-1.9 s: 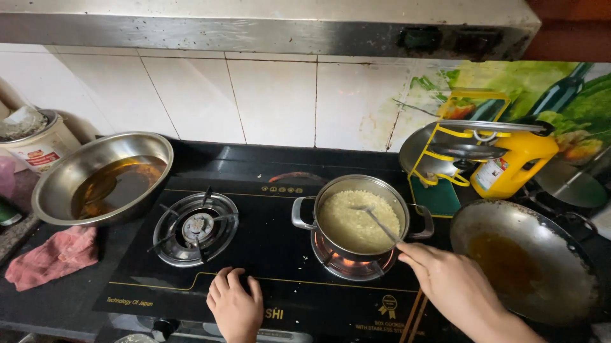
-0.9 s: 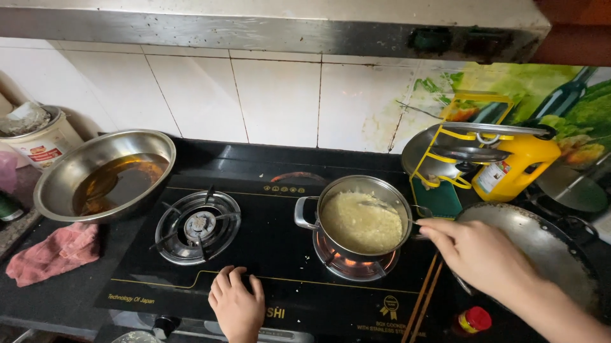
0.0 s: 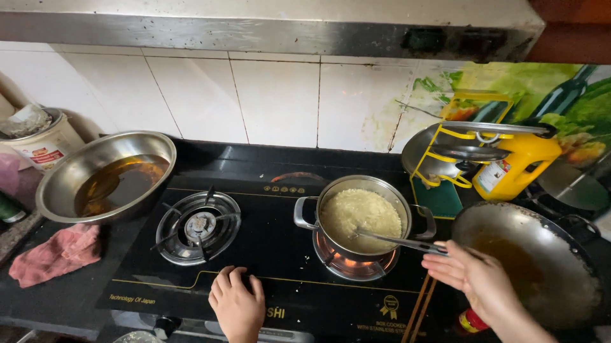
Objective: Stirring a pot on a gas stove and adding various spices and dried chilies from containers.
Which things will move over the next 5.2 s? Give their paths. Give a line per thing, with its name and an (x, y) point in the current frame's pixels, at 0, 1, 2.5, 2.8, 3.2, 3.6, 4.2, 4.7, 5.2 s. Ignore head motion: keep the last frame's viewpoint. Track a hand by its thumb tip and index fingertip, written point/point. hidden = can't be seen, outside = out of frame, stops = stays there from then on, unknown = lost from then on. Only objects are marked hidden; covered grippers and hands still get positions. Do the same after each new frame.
metal slotted spatula: (401, 242) (406, 226) (405, 232) (402, 238) (406, 231) (409, 222) (405, 231) (408, 224) (395, 242)
right hand: (450, 244)/(439, 243) (460, 244)/(448, 241) (446, 235)/(434, 236) (444, 236)/(431, 238) (448, 234)/(436, 235) (448, 245)/(438, 232) (456, 239)/(443, 237) (452, 245)/(441, 234) (417, 282)/(412, 262)

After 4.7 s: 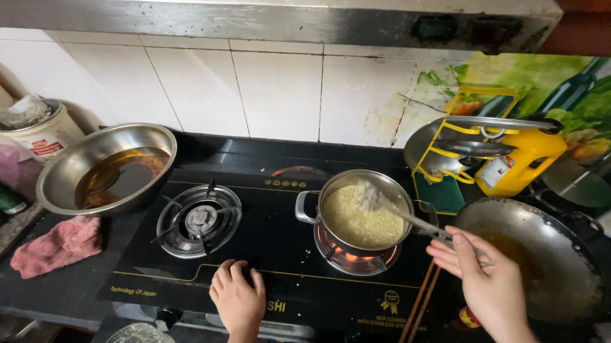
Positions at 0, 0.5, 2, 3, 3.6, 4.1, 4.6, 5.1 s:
metal slotted spatula: (411, 219) (397, 237) (409, 245) (412, 233) (376, 241) (411, 235) (373, 252) (403, 231)
right hand: (456, 241)/(444, 230) (419, 277)/(414, 257) (445, 269)/(427, 253) (449, 264)/(433, 247) (412, 276)/(390, 262) (444, 264)/(430, 250) (404, 289)/(386, 275) (431, 264)/(416, 249)

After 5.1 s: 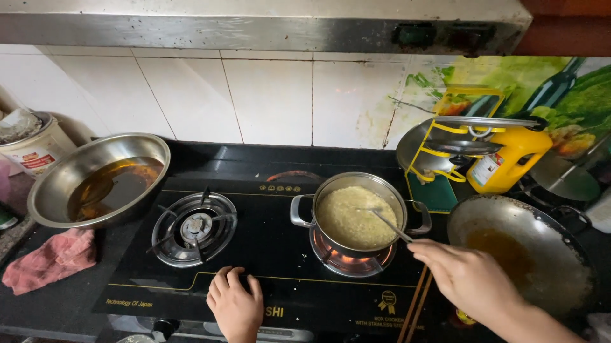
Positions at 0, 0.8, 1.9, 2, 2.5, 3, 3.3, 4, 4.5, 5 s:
metal slotted spatula: (397, 231) (415, 204) (400, 228) (402, 225) (416, 224) (383, 242) (374, 242) (378, 235) (386, 234) (388, 232)
right hand: (425, 261)/(410, 248) (453, 224)/(442, 207) (464, 242)/(454, 233) (467, 237)/(456, 231) (457, 252)/(443, 236) (419, 293)/(397, 273) (414, 290)/(391, 272) (407, 276)/(387, 259) stops

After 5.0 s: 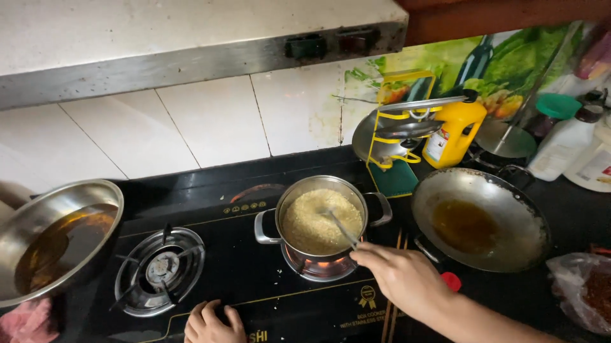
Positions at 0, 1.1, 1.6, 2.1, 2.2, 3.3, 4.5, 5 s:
metal slotted spatula: (346, 233) (383, 236) (380, 239) (511, 237) (524, 231) (492, 253) stops
small spice jar with yellow label: (442, 291) (442, 291) (442, 291) (442, 291) (442, 295) (486, 342) outside outside
red jar cap: (451, 281) (451, 281) (451, 281) (451, 281) (450, 283) (513, 321) outside outside
right hand: (373, 267)/(352, 255) (438, 280)/(427, 269) (447, 281)/(436, 269) (593, 280)/(575, 268) (595, 270)/(576, 261) (461, 327)/(475, 321) outside outside

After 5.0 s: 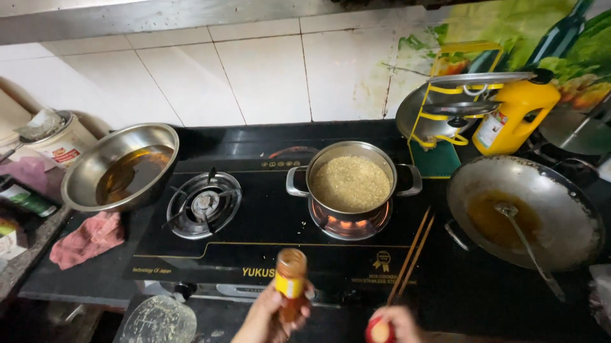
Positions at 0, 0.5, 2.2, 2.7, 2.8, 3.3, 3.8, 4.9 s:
small spice jar with yellow label: (290, 283) (261, 266) (343, 152) (338, 153) (335, 155) (339, 161) (368, 152) (363, 176)
left hand: (281, 295)/(302, 276) (273, 293)/(280, 267) (343, 160)/(332, 142) (338, 160)/(333, 146) (334, 164)/(330, 147) (347, 190)/(337, 147) (295, 162)/(289, 157) (291, 181)/(292, 183)
right hand: (381, 325)/(376, 317) (355, 309)/(358, 325) (393, 319)/(398, 295) (367, 312)/(389, 261) (406, 298)/(400, 258) (340, 197)/(343, 149) (364, 165)/(381, 140) (378, 188)/(380, 162)

